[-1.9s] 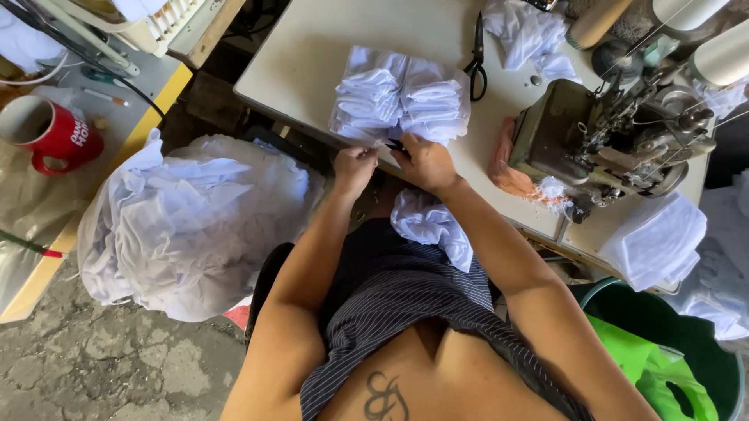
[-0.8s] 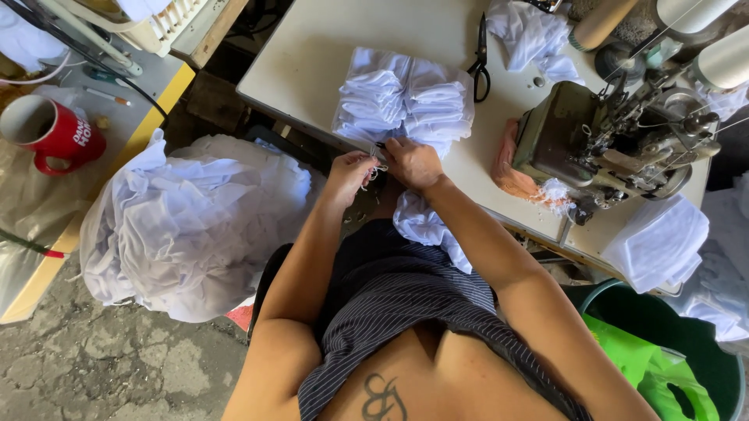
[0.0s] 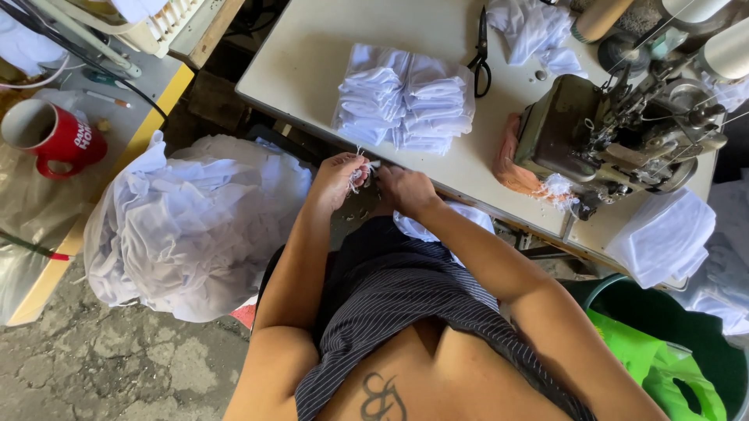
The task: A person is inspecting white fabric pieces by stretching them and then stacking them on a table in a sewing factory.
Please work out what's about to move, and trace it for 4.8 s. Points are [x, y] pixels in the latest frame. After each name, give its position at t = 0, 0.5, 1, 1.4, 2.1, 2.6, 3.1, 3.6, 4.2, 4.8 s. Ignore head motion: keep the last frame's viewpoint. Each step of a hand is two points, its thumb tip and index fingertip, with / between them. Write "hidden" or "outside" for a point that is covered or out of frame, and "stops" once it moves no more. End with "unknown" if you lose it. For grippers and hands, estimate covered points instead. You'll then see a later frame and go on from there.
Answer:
small black thread snips: [376, 168] [442, 147] [416, 143] [438, 139] [403, 158] [412, 142] [420, 149] [405, 156] [442, 206] [479, 257]
bunch of white thread scraps: [359, 173] [401, 158] [400, 158] [375, 165] [385, 168] [384, 167] [398, 164] [392, 170] [385, 172] [587, 260]
left hand: [365, 157]/[366, 162] [414, 134]/[411, 139] [411, 139]/[408, 146] [378, 151]/[374, 157] [396, 152]/[393, 157] [388, 153]/[387, 158] [407, 145]/[404, 149] [406, 152]/[399, 154] [400, 155]/[396, 156] [635, 266]/[630, 260]
right hand: [379, 182]/[383, 177] [440, 152]/[450, 146] [422, 144]/[425, 146] [439, 144]/[447, 144] [402, 167]/[409, 157] [410, 150]/[412, 136] [410, 155]/[418, 141] [405, 161]/[407, 150] [402, 159]/[404, 154] [463, 257]/[475, 255]

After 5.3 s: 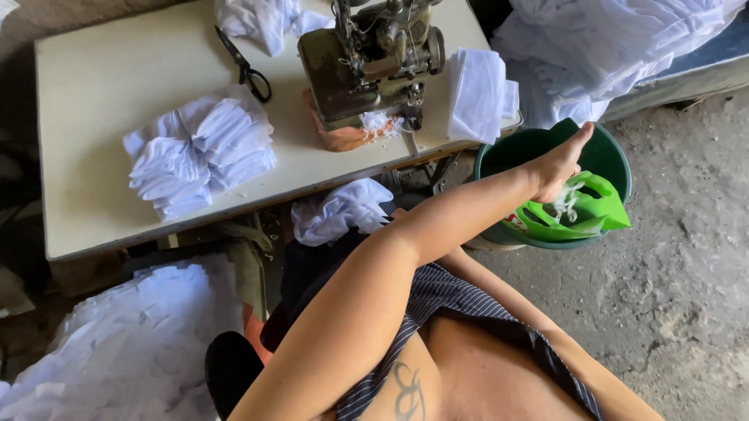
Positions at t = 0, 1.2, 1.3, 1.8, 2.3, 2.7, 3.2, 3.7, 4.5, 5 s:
stack of white fabric pieces: [201, 150] [191, 150] [189, 152] [184, 157] [185, 157] [187, 154] [166, 131] [158, 122] hidden hidden
left hand: [590, 114]/[579, 138] [190, 216]/[138, 147] [182, 208]/[159, 143] [147, 177]/[150, 160] [149, 179]/[145, 148] [173, 208]/[166, 176] [88, 125]/[40, 109] [160, 176]/[160, 185] unknown
right hand: [409, 219]/[417, 220] [250, 176]/[215, 114] [242, 181]/[185, 123] [203, 143]/[196, 131] [231, 178]/[198, 145] [230, 178]/[200, 145] [195, 121]/[198, 110] [209, 199]/[180, 163] unknown

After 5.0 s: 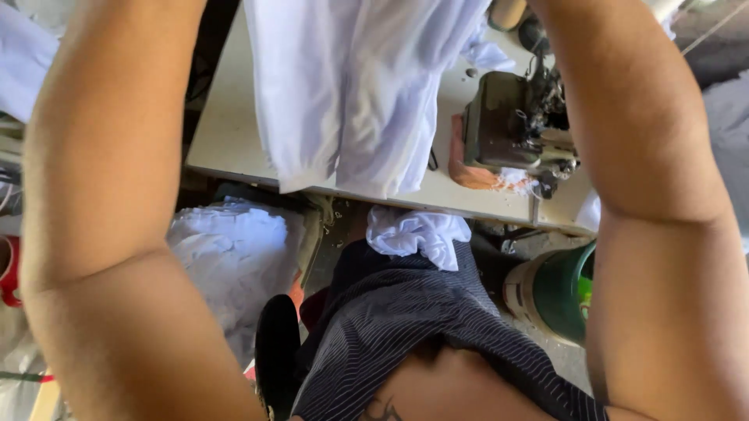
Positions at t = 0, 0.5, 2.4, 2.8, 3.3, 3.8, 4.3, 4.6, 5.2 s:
stack of white fabric pieces: hidden [580, 114] outside outside outside hidden hidden hidden hidden
crumpled white fabric bundle: [418, 234] [418, 234] [418, 234] [418, 234] [418, 234] [435, 232] [412, 231] [392, 144] [376, 138]

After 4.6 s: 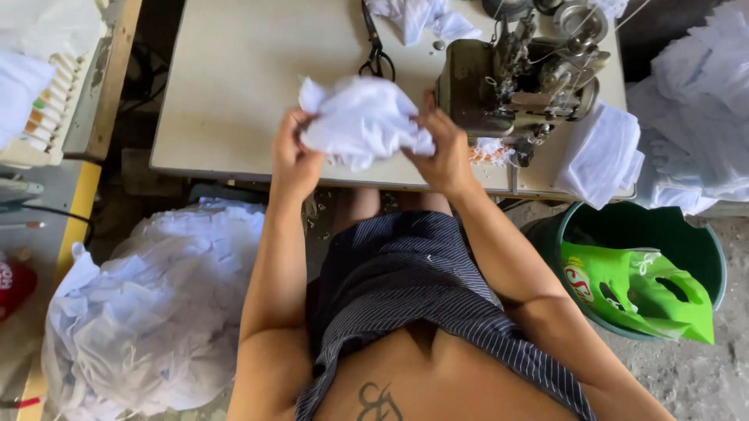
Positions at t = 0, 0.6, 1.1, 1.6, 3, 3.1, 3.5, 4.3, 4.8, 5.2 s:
crumpled white fabric bundle: [363, 120] [346, 114] [351, 119] [358, 112] stops
white cuffed fabric piece: hidden hidden hidden [334, 2] [545, 171] [510, 172] [500, 203] [443, 149] [446, 149] [450, 163]
left hand: [330, 134]/[322, 122] [364, 184]/[370, 183] [363, 79]/[354, 69] outside [510, 208]/[565, 150] [570, 310]/[535, 281] [551, 161]/[547, 138] [457, 59]/[449, 58] [453, 89]/[446, 84] [480, 80]/[485, 76]
right hand: [396, 148]/[408, 126] [377, 151]/[386, 94] [375, 161]/[395, 124] [407, 114]/[412, 86] [605, 124]/[596, 122] [565, 124]/[552, 119] [560, 135]/[553, 135] [490, 177]/[494, 172] [479, 195]/[483, 191] [459, 210]/[463, 195]

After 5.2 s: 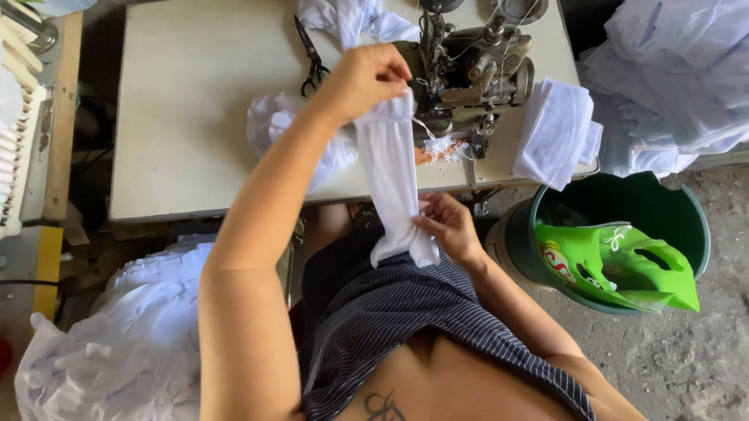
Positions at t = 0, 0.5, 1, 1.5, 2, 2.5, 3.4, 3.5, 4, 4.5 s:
white cuffed fabric piece: [393, 175] [413, 191] [419, 189] [411, 176] [409, 152] [408, 129] [413, 135] [414, 134] [428, 150] [420, 142]
left hand: [403, 89]/[405, 85] [426, 146]/[427, 121] [429, 131]/[435, 111] [431, 131]/[430, 115] [433, 134]/[431, 123] [431, 133]/[412, 72] [402, 194]/[390, 191] [399, 204]/[385, 199] [402, 189]/[389, 192] [460, 210]/[449, 194]
right hand: [415, 219]/[417, 202] [421, 238]/[423, 238] [433, 225]/[436, 223] [425, 203]/[430, 206] [427, 172]/[430, 176] [429, 149]/[434, 151] [431, 210]/[433, 204] [441, 215]/[443, 205] [495, 193]/[509, 194] [475, 209]/[474, 214]

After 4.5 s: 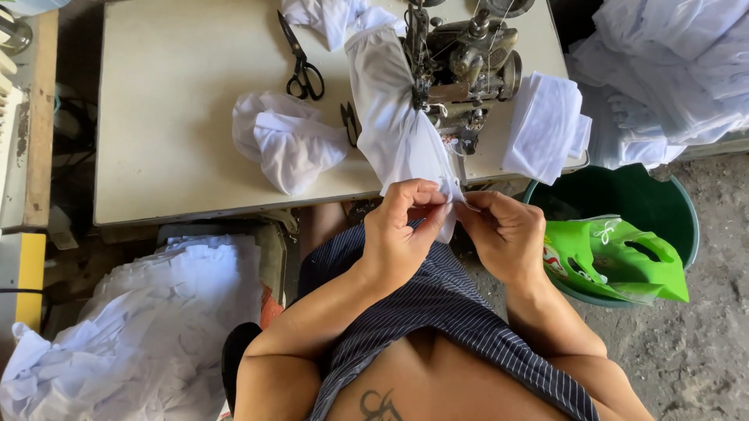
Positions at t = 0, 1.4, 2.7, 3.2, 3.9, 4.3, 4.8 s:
white cuffed fabric piece: [404, 134] [399, 131] [385, 100] [386, 115] [386, 92] [378, 77] [347, 122]
left hand: [445, 203]/[434, 187] [378, 136]/[350, 149] [422, 138]/[423, 124] [408, 101]/[397, 81] [375, 31]/[369, 39] [360, 13]/[348, 10] [310, 96]/[318, 72]
right hand: [461, 201]/[460, 206] [437, 230]/[443, 230] [413, 204]/[416, 203] [417, 175]/[430, 176] [418, 130]/[416, 123] [413, 129]/[417, 113] [415, 145]/[422, 142]

